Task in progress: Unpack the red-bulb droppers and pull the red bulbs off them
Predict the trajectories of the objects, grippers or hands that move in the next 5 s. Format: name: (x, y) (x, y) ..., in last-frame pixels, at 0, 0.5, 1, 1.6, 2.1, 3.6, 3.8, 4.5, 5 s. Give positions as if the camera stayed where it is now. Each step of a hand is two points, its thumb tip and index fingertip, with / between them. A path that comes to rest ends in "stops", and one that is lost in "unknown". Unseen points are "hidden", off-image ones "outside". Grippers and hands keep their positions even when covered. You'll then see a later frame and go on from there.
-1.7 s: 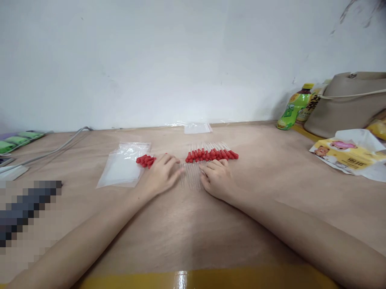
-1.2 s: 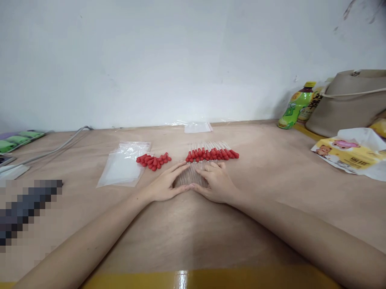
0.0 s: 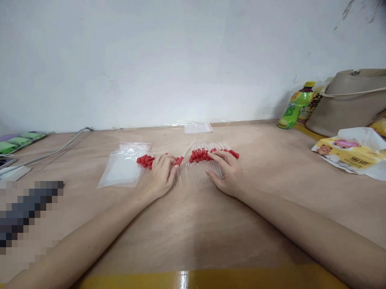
red rubber bulb: (179, 161) (187, 177) (191, 182) (187, 187) (164, 159) hidden hidden hidden hidden
clear dropper tube: (189, 149) (201, 178) (199, 182) (198, 187) (208, 170) hidden hidden hidden hidden
red rubber bulb: hidden (173, 161) (173, 161) (173, 161) (173, 161) hidden hidden (179, 163) (190, 180)
clear dropper tube: hidden (182, 153) (182, 153) (182, 153) (182, 153) (182, 153) (182, 153) (194, 161) (199, 179)
left hand: (177, 165)/(177, 165) (183, 181)/(185, 174) (192, 185)/(196, 181) (190, 188)/(193, 188) (169, 166)/(173, 161) (181, 169)/(180, 160) (178, 156)/(173, 156) (182, 164)/(179, 165) (193, 182)/(194, 176)
right hand: (209, 170)/(208, 155) (203, 181)/(201, 178) (200, 185)/(195, 182) (204, 190)/(199, 190) (214, 175)/(209, 171) (196, 181)/(198, 178) (202, 175)/(200, 170) (207, 173)/(205, 156) (202, 180)/(197, 178)

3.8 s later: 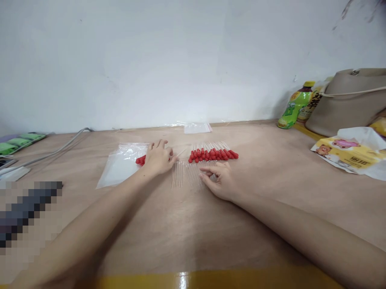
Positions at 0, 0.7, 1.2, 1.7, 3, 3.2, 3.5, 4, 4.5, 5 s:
red rubber bulb: hidden (178, 163) (189, 180) (190, 185) (156, 152) (156, 152) hidden hidden hidden hidden
clear dropper tube: (182, 153) (193, 161) (198, 180) (196, 184) (208, 164) (207, 162) (206, 164) (205, 169) hidden hidden
left hand: (177, 157)/(172, 156) (181, 164)/(178, 165) (192, 183)/(193, 177) (191, 186)/(194, 184) (158, 155)/(164, 154) (155, 154)/(160, 148) (163, 156)/(164, 162) (187, 186)/(185, 167) (191, 187)/(196, 170) (195, 155)/(187, 157)
right hand: (201, 175)/(199, 170) (206, 173)/(204, 156) (201, 181)/(196, 178) (201, 186)/(196, 186) (215, 170)/(209, 167) (216, 168)/(208, 162) (214, 170)/(208, 166) (210, 172)/(207, 172) (195, 188)/(197, 173) (204, 176)/(202, 173)

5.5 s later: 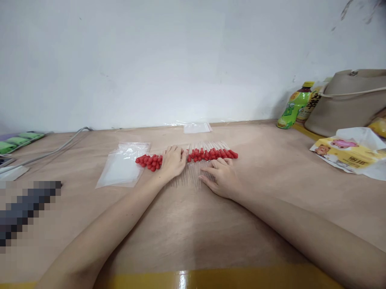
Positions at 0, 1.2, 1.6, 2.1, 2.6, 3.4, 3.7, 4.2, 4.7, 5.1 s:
red rubber bulb: (183, 157) (193, 184) (194, 187) (191, 190) (177, 176) (158, 154) hidden hidden hidden hidden
clear dropper tube: (189, 149) (199, 184) (200, 187) (200, 190) (207, 176) (205, 166) (202, 171) hidden hidden hidden
red rubber bulb: hidden hidden hidden hidden hidden hidden hidden hidden (193, 152) (188, 145)
left hand: (186, 152)/(184, 157) (194, 184)/(197, 180) (195, 188)/(197, 186) (192, 190)/(194, 191) (178, 176)/(180, 180) (164, 151)/(161, 156) (182, 172)/(182, 162) (192, 184)/(191, 159) (200, 155)/(194, 153) (185, 149)/(184, 152)
right hand: (201, 176)/(201, 172) (201, 185)/(199, 182) (204, 189)/(200, 187) (206, 191)/(202, 188) (212, 180)/(208, 179) (209, 170)/(204, 168) (202, 176)/(203, 174) (201, 177)/(203, 171) (211, 170)/(211, 173) (213, 168)/(210, 166)

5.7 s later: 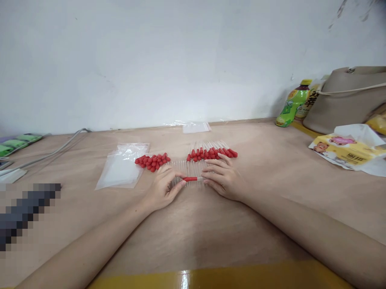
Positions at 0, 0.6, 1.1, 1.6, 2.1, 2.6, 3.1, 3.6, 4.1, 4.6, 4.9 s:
red rubber bulb: (189, 179) (192, 185) (192, 189) (166, 160) (147, 154) hidden hidden hidden hidden hidden hidden
clear dropper tube: (204, 179) (200, 185) (201, 188) (213, 170) (221, 163) hidden hidden hidden hidden hidden hidden
red rubber bulb: hidden hidden hidden hidden hidden hidden (190, 153) (185, 176) (189, 185) (195, 187) (194, 187)
clear dropper tube: hidden hidden hidden hidden hidden hidden hidden (201, 165) (204, 184) stops
left hand: (185, 182)/(186, 178) (194, 187)/(196, 186) (193, 190)/(197, 189) (167, 162)/(169, 161) (151, 152)/(147, 155) (183, 156)/(178, 158) (196, 150)/(191, 157) (183, 179)/(181, 178) (191, 190)/(194, 177) (196, 190)/(200, 184) (194, 189)/(198, 187)
right hand: (206, 181)/(202, 177) (203, 188)/(200, 186) (207, 191)/(202, 190) (220, 174)/(216, 172) (227, 166)/(221, 163) (218, 171)/(219, 167) (225, 163)/(221, 165) (217, 175)/(216, 155) (208, 186)/(205, 182) (204, 191)/(195, 183) (205, 188)/(199, 185)

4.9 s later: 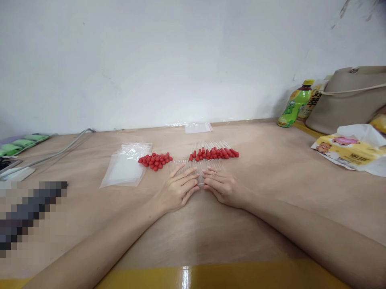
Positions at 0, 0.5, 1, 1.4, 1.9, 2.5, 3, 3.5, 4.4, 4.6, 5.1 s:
red rubber bulb: (196, 185) (194, 187) (149, 161) (135, 169) (143, 169) stops
clear dropper tube: (203, 185) (203, 186) (217, 163) (219, 163) hidden hidden hidden hidden hidden hidden hidden
red rubber bulb: hidden hidden hidden hidden hidden (193, 153) (200, 148) (188, 178) (196, 184) stops
clear dropper tube: hidden hidden hidden hidden hidden hidden hidden (204, 174) (204, 184) stops
left hand: (196, 187)/(200, 185) (195, 188)/(198, 187) (157, 168)/(159, 167) (144, 168)/(134, 166) (145, 162)/(136, 165) (196, 156)/(191, 156) (203, 147)/(199, 151) (184, 180)/(182, 178) (196, 186)/(200, 182) stops
right hand: (206, 186)/(200, 184) (208, 189)/(203, 187) (222, 167)/(219, 165) (224, 165)/(220, 165) (214, 177)/(216, 169) (221, 166)/(220, 166) (224, 162)/(222, 166) (216, 174)/(215, 154) (205, 188)/(200, 179) (205, 185)/(197, 179) (207, 185)/(202, 185)

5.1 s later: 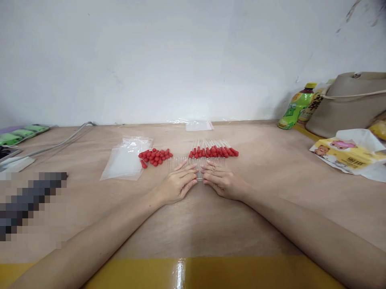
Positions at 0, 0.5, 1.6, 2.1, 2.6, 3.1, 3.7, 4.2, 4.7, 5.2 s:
red rubber bulb: (195, 180) (194, 184) (145, 161) hidden hidden hidden hidden hidden hidden hidden
clear dropper tube: (202, 180) (204, 183) (220, 164) hidden hidden hidden hidden hidden hidden hidden
red rubber bulb: hidden hidden hidden hidden (191, 152) (191, 157) (195, 175) (197, 176) (195, 180) (176, 167)
clear dropper tube: hidden hidden hidden hidden hidden (206, 154) (204, 173) (204, 176) (204, 180) (217, 164)
left hand: (194, 182)/(200, 180) (194, 185)/(199, 184) (154, 160)/(145, 162) (185, 158)/(181, 156) (195, 150)/(186, 152) (191, 158)/(189, 158) (199, 178)/(200, 173) (199, 179)/(202, 177) (196, 181)/(199, 181) (178, 168)/(180, 165)
right hand: (206, 182)/(201, 182) (210, 185)/(202, 182) (221, 165)/(219, 165) (214, 179)/(214, 167) (214, 175)/(214, 163) (217, 170)/(222, 147) (209, 176)/(205, 173) (208, 179)/(203, 179) (211, 182)/(206, 180) (222, 169)/(217, 166)

